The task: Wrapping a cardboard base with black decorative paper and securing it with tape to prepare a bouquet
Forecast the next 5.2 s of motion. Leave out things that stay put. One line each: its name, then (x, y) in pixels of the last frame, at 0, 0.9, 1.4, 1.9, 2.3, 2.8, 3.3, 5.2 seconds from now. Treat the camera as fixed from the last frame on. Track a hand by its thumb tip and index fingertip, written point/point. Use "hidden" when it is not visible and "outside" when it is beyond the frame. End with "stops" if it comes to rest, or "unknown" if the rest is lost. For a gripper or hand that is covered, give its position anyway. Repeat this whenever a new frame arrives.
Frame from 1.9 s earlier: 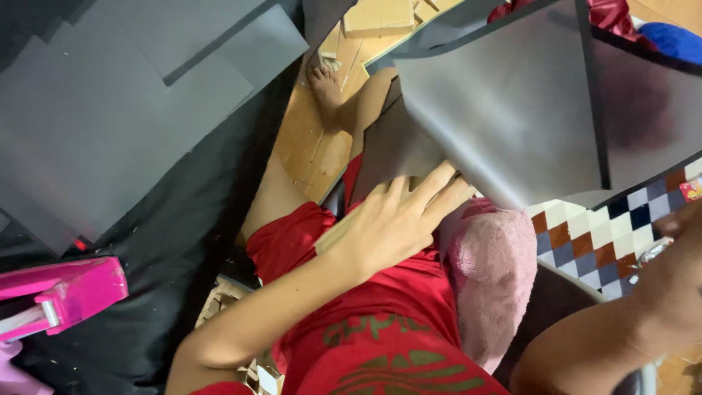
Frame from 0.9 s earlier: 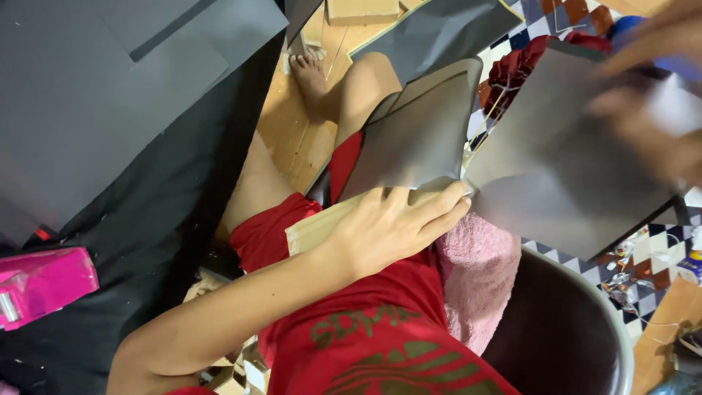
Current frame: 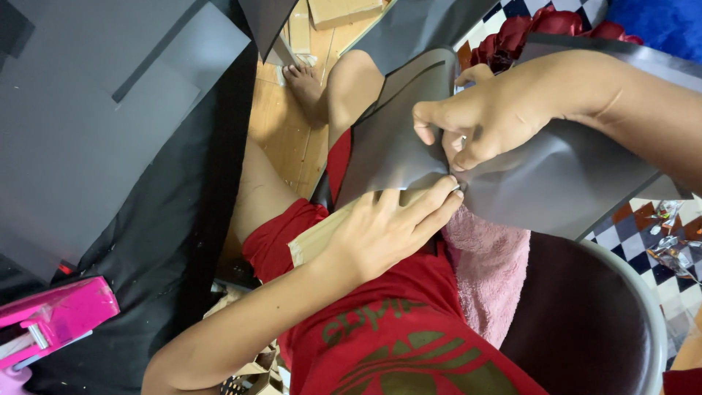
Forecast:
rose bouquet with cardboard base and black wrapping paper: (483, 181) (469, 181) (456, 153) (450, 148) (438, 82) (433, 93) (429, 96) (438, 149)
left hand: (419, 207)/(453, 191) (407, 221)/(452, 191) (408, 239)/(438, 184) (405, 239)/(434, 179) (416, 202)/(426, 126) (413, 209)/(419, 139) (407, 199)/(419, 140) (398, 247)/(421, 188)
right hand: (464, 160)/(436, 151) (460, 146)/(433, 145) (633, 27)/(631, 29) unknown

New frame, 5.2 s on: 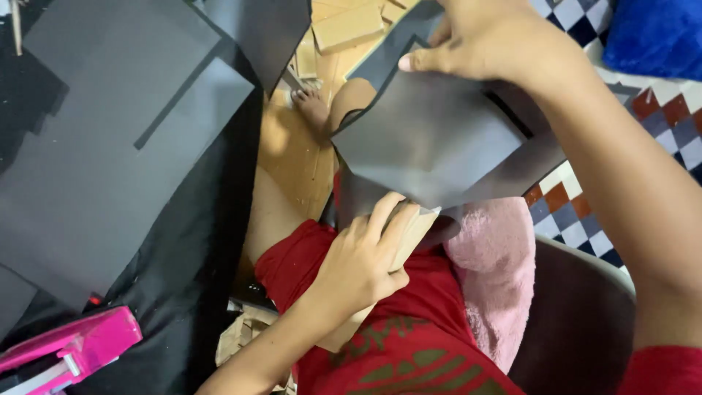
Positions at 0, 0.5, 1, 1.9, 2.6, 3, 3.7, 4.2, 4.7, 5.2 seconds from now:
rose bouquet with cardboard base and black wrapping paper: (428, 176) (422, 173) (421, 178) (446, 203) (424, 195) (419, 145) (418, 141) stops
left hand: (395, 269)/(413, 213) (396, 269)/(410, 206) (391, 271)/(407, 210) (392, 261)/(427, 224) (398, 280)/(414, 215) (414, 250)/(411, 177) (407, 237)/(413, 177) (405, 237)/(412, 177) (404, 235)/(411, 177) (412, 239)/(411, 175)

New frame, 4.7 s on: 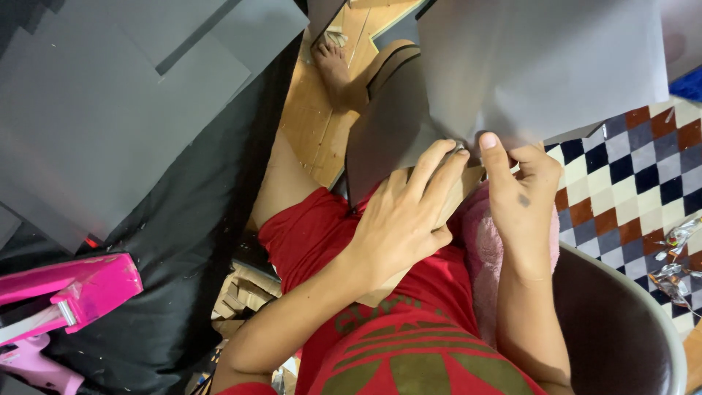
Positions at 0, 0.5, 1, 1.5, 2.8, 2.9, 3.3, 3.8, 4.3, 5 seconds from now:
rose bouquet with cardboard base and black wrapping paper: (474, 118) (474, 115) (476, 115) (496, 106) (502, 134) (505, 137) (502, 135) (500, 140) (512, 149) (512, 131)
left hand: (432, 219)/(458, 158) (439, 225)/(458, 156) (444, 224)/(459, 155) (468, 210)/(481, 145) (494, 213)/(501, 184) (492, 215)/(502, 184) (491, 203)/(500, 181) (507, 209)/(504, 157) (549, 97)/(493, 48) (519, 40)/(497, 45)
right hand: (487, 136)/(513, 187) (473, 141)/(494, 181) (484, 145)/(488, 150) (504, 174)/(502, 164) (495, 172)/(482, 172) (489, 176)/(466, 174) (483, 170)/(466, 167) (500, 156)/(478, 159) (496, 164)/(488, 178) (500, 154)/(481, 159)

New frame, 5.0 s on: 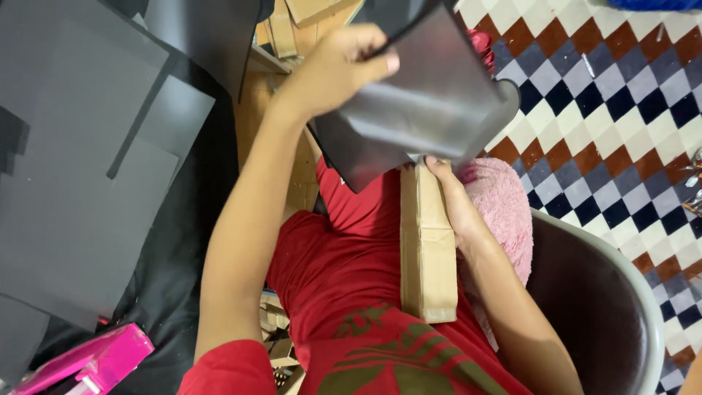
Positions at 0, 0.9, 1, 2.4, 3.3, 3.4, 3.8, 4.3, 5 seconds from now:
rose bouquet with cardboard base and black wrapping paper: (426, 137) (401, 101) (384, 92) (357, 143) (372, 153) (356, 156) (311, 160) (331, 90) (340, 169)
left hand: (397, 61)/(376, 74) (387, 190)/(355, 146) (369, 186)/(332, 138) (364, 252)/(324, 192) (380, 249)/(355, 225) (368, 252)/(342, 230) (327, 264)/(301, 245) (352, 211)/(330, 188) (342, 274)/(322, 247)
right hand: (427, 158)/(416, 163) (391, 131)/(388, 133) (427, 126)/(412, 146) (381, 21)/outside (439, 22)/outside (427, 25)/outside (365, 205)/(347, 198) (376, 192)/(363, 148) (486, 14)/outside

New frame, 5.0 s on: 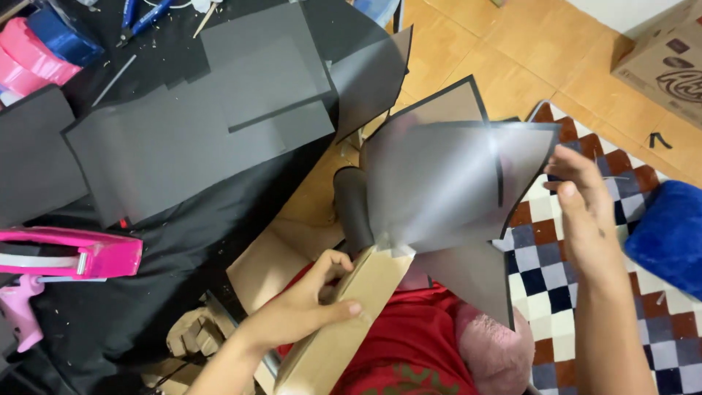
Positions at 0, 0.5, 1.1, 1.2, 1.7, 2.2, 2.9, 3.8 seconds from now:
rose bouquet with cardboard base and black wrapping paper: (406, 225) (400, 220) (388, 208) (388, 203) (378, 201) (428, 159) (445, 140) (389, 155)
left hand: (359, 304)/(352, 275) (340, 303)/(336, 278) (339, 292)/(334, 264) (343, 286)/(337, 259) (345, 289)/(338, 249) (422, 247)/(407, 212) (447, 222)/(427, 198) (90, 276)/(97, 269)
right hand: (564, 185)/(557, 146) (570, 150)/(547, 144) (494, 331)/(493, 347) (525, 355)/(517, 375) (436, 230)/(442, 252) (441, 194)/(449, 219) (436, 151)/(433, 165) (394, 164)/(379, 153)

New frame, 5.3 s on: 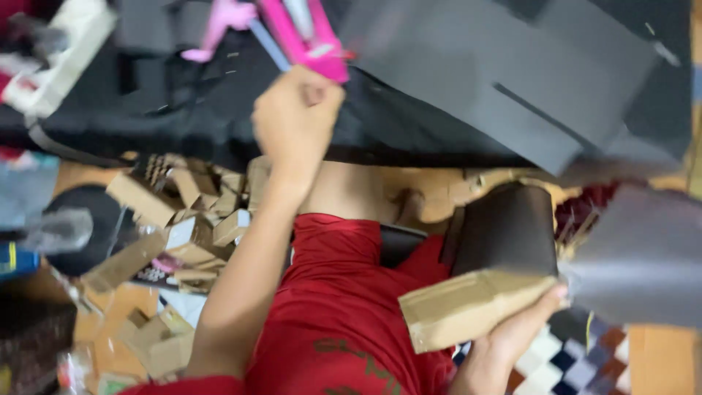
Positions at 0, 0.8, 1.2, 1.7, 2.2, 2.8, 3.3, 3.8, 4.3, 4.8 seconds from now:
rose bouquet with cardboard base and black wrapping paper: (565, 269) (609, 299) (607, 286) (602, 294) (595, 284) (581, 293) (576, 290) (595, 298) (581, 295) (588, 296)
piece of clear tape: (329, 75) (594, 303) hidden hidden hidden (582, 311) (567, 305) (575, 306) (563, 303) (570, 309)
left hand: (332, 91)/(333, 91) (567, 295)/(611, 282) (547, 280)/(598, 303) (560, 281)/(603, 310) (556, 290)/(603, 302) (564, 346)/(564, 310) (552, 331)/(551, 294) (565, 293)/(565, 272) (559, 294)/(550, 282) (568, 300)/(552, 282)
right hand: (562, 292)/(539, 261) (549, 294)/(552, 279) (537, 290)/(547, 279) (529, 290)/(547, 282) (508, 291)/(534, 290) (521, 281)/(534, 286) (527, 296)/(528, 287) (583, 307)/(566, 300) (562, 301)/(544, 286) (572, 306)/(539, 304)

